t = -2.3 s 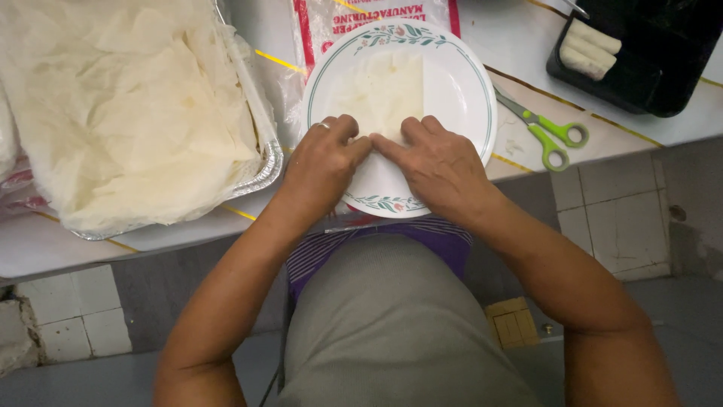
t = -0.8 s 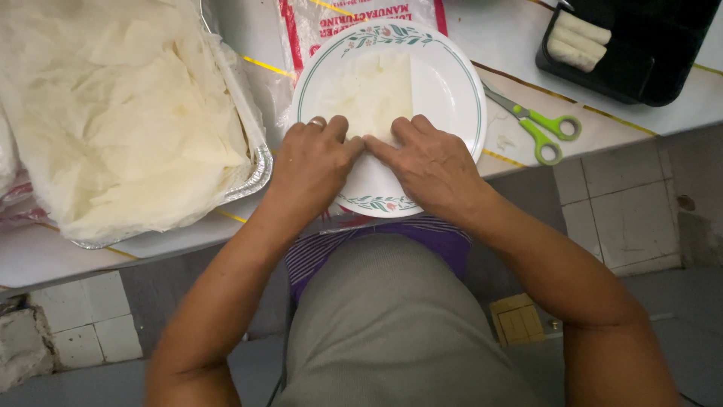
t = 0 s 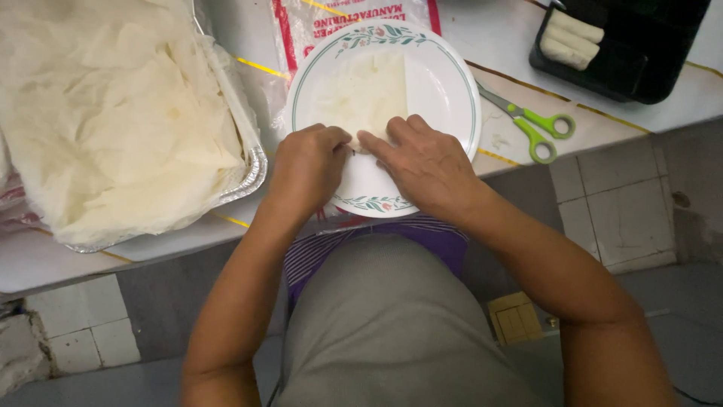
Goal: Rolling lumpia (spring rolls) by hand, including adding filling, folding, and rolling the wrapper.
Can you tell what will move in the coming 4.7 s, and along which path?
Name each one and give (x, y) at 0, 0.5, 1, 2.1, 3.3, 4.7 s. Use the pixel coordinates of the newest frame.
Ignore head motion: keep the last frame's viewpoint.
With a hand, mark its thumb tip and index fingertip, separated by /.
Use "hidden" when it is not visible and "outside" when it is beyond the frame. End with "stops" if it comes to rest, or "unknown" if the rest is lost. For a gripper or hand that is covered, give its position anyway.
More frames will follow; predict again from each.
left hand: (337, 145)/(346, 139) (351, 139)/(353, 133) (358, 148)/(357, 119) (356, 152)/(359, 147) (385, 176)/(377, 139) (388, 182)/(382, 134)
right hand: (382, 156)/(363, 137) (381, 157)/(364, 143) (382, 163)/(367, 142) (372, 83)/(370, 95) (395, 79)/(399, 58) (399, 98)/(381, 82)

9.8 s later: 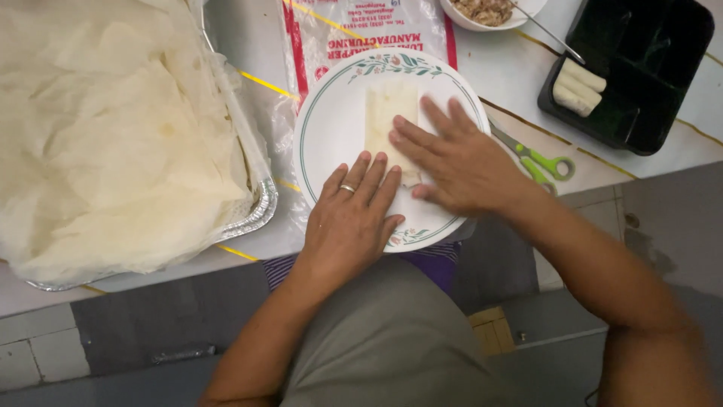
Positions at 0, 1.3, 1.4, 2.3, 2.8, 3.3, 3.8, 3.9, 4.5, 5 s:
left hand: (401, 216)/(397, 171) (401, 217)/(398, 170) (400, 217)/(398, 171) (375, 204)/(384, 171) (369, 196)/(379, 175) (362, 192)/(378, 162) (360, 191)/(376, 172) (366, 193)/(377, 175) (381, 184)/(390, 175) (383, 182)/(392, 173)
right hand: (414, 188)/(396, 127) (424, 217)/(403, 152) (429, 215)/(408, 148) (404, 192)/(397, 171) (401, 192)/(395, 172) (373, 188)/(371, 185) (371, 198)/(370, 187) (389, 201)/(389, 177) (409, 188)/(407, 176) (406, 193)/(403, 168)

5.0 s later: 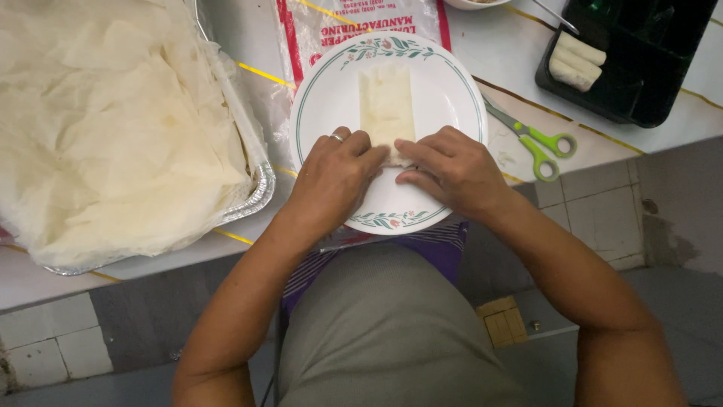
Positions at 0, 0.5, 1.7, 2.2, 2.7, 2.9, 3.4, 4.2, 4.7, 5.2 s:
left hand: (377, 163)/(385, 154) (376, 157)/(379, 154) (362, 151)/(376, 131) (363, 150)/(371, 135) (363, 151)/(371, 139) (365, 150)/(372, 140) (367, 152)/(380, 141) (371, 146)/(382, 138) (370, 138)/(380, 135) (370, 137)/(374, 134)
right hand: (400, 172)/(396, 147) (401, 165)/(401, 151) (407, 146)/(407, 133) (409, 144)/(414, 125) (420, 157)/(424, 136) (418, 151)/(416, 134) (412, 149)/(405, 136) (409, 145)/(400, 133) (404, 144)/(398, 131) (404, 136)/(398, 128)

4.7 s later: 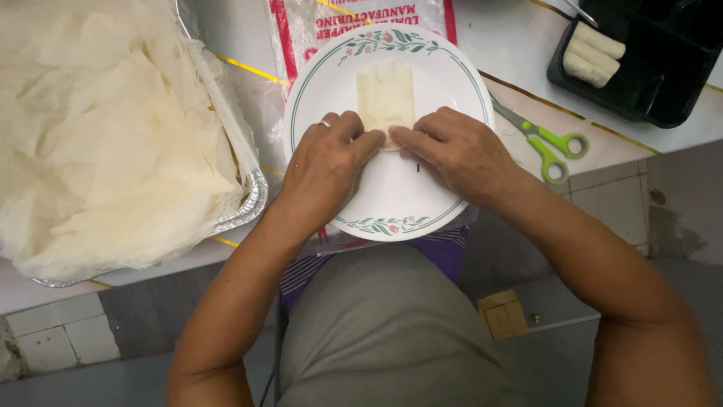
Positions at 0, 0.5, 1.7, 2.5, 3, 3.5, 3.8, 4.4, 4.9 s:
left hand: (368, 143)/(378, 139) (368, 141)/(372, 137) (358, 130)/(377, 128) (362, 135)/(374, 127) (366, 137)/(373, 127) (368, 138)/(370, 130) (366, 133)/(382, 122) (364, 126)/(380, 123) (365, 126)/(376, 123)
right hand: (404, 148)/(397, 133) (404, 140)/(398, 131) (412, 139)/(408, 128) (405, 135)/(401, 125) (405, 132)/(403, 124) (412, 132)/(410, 125) (411, 129)/(410, 122) (410, 129)/(406, 115) (409, 123)/(405, 112)

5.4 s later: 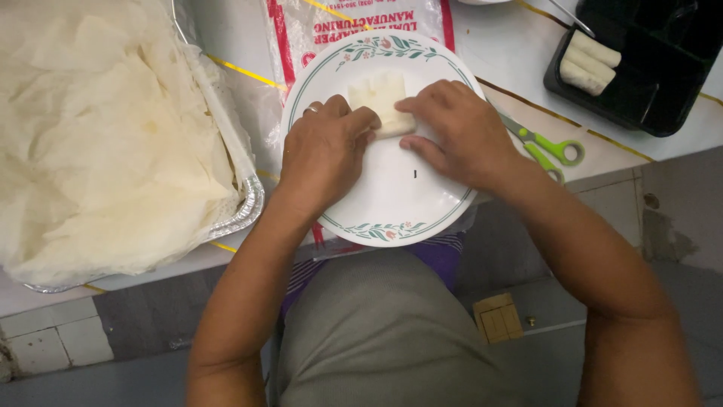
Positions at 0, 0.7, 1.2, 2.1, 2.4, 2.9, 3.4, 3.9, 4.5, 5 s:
lumpia wrapper with filling: (382, 107) (380, 106) (383, 105) (381, 108) (383, 113) (384, 115) (389, 114) (389, 117) (397, 113) (388, 131)
left hand: (362, 130)/(373, 127) (361, 131)/(370, 122) (364, 130)/(366, 125) (363, 132)/(364, 128) (365, 143)/(369, 123) (364, 134)/(368, 134) (365, 126)/(368, 128) (366, 131)/(371, 122) (367, 123)/(374, 122) (373, 146)/(380, 126)
right hand: (406, 133)/(401, 114) (402, 124)/(397, 122) (404, 129)/(401, 112) (405, 133)/(402, 113) (404, 132)/(402, 120) (404, 131)/(402, 119) (401, 136)/(403, 99) (405, 130)/(404, 117) (404, 131)/(402, 100) (400, 144)/(398, 130)

